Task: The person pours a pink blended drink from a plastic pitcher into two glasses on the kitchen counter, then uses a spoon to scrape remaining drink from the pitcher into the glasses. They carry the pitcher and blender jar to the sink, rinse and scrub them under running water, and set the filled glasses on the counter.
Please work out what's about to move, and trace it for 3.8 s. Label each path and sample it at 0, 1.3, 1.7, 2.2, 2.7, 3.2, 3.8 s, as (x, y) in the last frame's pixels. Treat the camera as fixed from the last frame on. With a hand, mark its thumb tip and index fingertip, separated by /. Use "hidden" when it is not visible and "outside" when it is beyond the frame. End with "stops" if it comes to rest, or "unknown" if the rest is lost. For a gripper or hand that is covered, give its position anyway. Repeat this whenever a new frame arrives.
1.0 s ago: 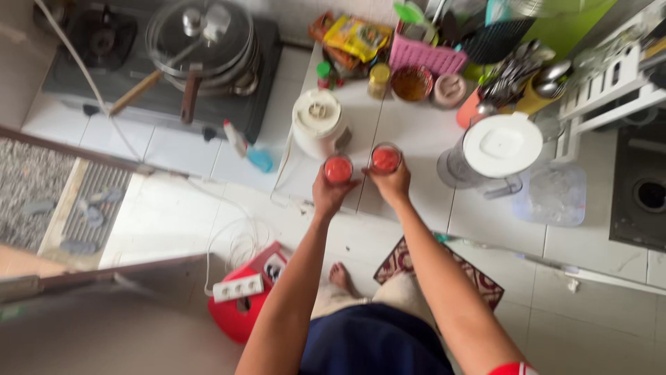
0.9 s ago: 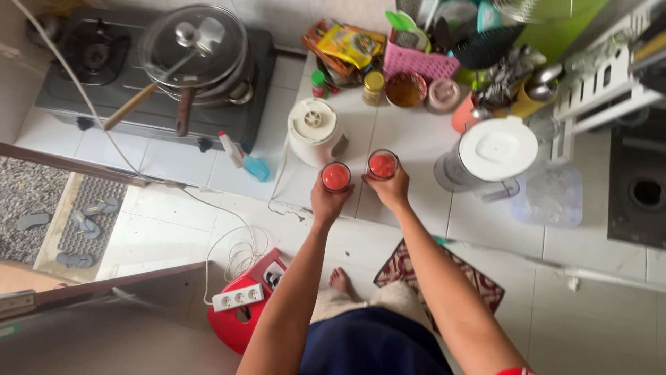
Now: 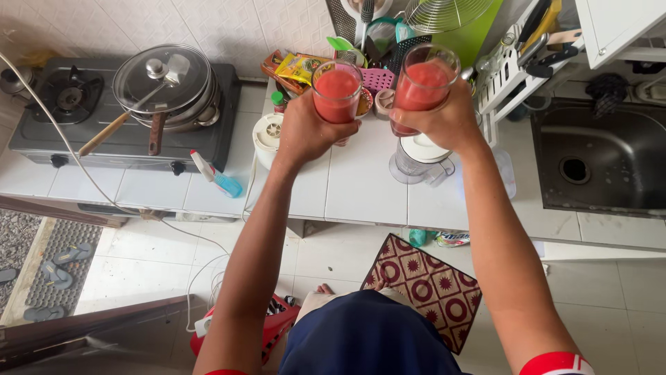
glass of pink drink: (336, 93) (324, 153) (323, 172) (321, 173) (320, 174) (323, 169) (323, 169)
glass of pink drink: (423, 86) (372, 148) (358, 166) stops
left hand: (356, 126)/(337, 105) (342, 170)/(329, 149) (339, 182)/(328, 162) (337, 183)/(326, 164) (338, 183)/(325, 165) (320, 260)/(320, 249) (325, 319)/(317, 331)
right hand: (394, 118)/(409, 83) (355, 167)/(368, 141) (343, 180)/(359, 159) (341, 183)/(353, 164) (342, 187)/(361, 161) (393, 259)/(394, 253) (446, 349)/(456, 368)

